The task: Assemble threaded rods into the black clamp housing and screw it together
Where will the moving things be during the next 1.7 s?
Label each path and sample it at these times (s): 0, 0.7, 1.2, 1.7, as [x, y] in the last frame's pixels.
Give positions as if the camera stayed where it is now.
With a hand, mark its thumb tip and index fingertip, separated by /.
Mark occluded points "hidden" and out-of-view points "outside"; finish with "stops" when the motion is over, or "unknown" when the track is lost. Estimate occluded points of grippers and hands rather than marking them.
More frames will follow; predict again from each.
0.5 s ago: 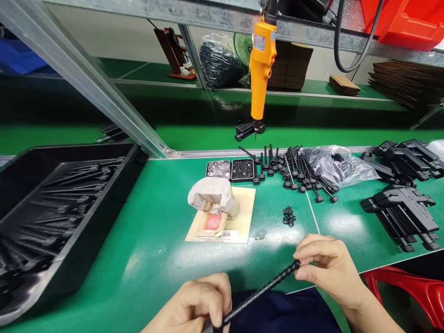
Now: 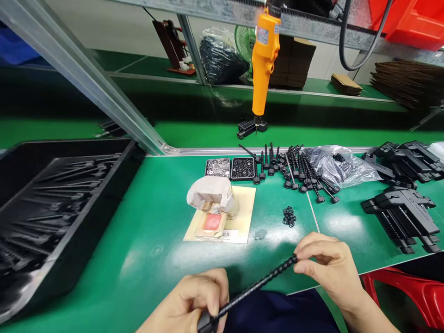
black threaded rod with knob: [250, 292] [251, 288] [268, 289] [295, 277]
right hand: [288, 270]/[295, 265] [287, 269]/[286, 250] [264, 315]/[265, 284] [249, 295]/[252, 283]

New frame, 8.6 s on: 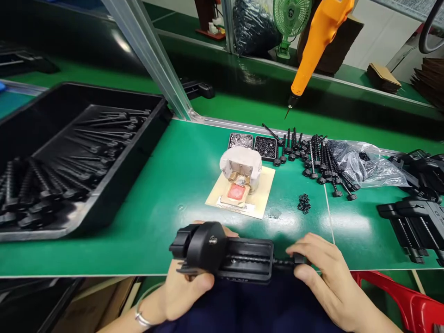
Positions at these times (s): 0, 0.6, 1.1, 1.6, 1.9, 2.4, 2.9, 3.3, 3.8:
black threaded rod with knob: [267, 261] [257, 255] [257, 257] [254, 255] [252, 254] [253, 258] [252, 259] [249, 258] [249, 261]
right hand: [297, 276]/[286, 252] [291, 266]/[284, 258] [287, 267]/[279, 253] [283, 264]/[278, 250] [282, 267]/[278, 246] [279, 268]/[279, 250] [276, 271]/[277, 250] [278, 262]/[275, 262] [276, 268]/[272, 262]

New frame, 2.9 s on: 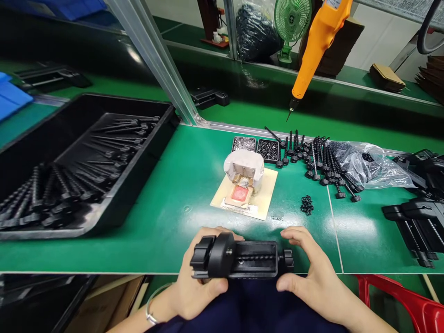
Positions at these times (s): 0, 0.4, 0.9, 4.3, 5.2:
black clamp housing: [234, 258] [232, 257] [233, 260] [263, 202] [262, 213]
left hand: [222, 280]/[230, 241] [220, 280]/[228, 240] [223, 286]/[230, 243] [254, 225]/[253, 193] [250, 219]/[248, 205]
right hand: [279, 270]/[279, 250] [281, 262]/[278, 263] [278, 268]/[274, 262] unknown

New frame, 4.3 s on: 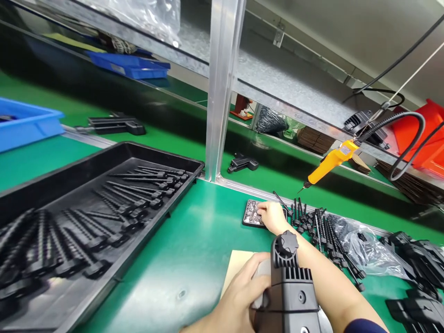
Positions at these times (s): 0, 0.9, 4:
black clamp housing: [291, 294] [297, 314] hidden
left hand: [277, 329]/[286, 283] [279, 320]/[283, 300] unknown

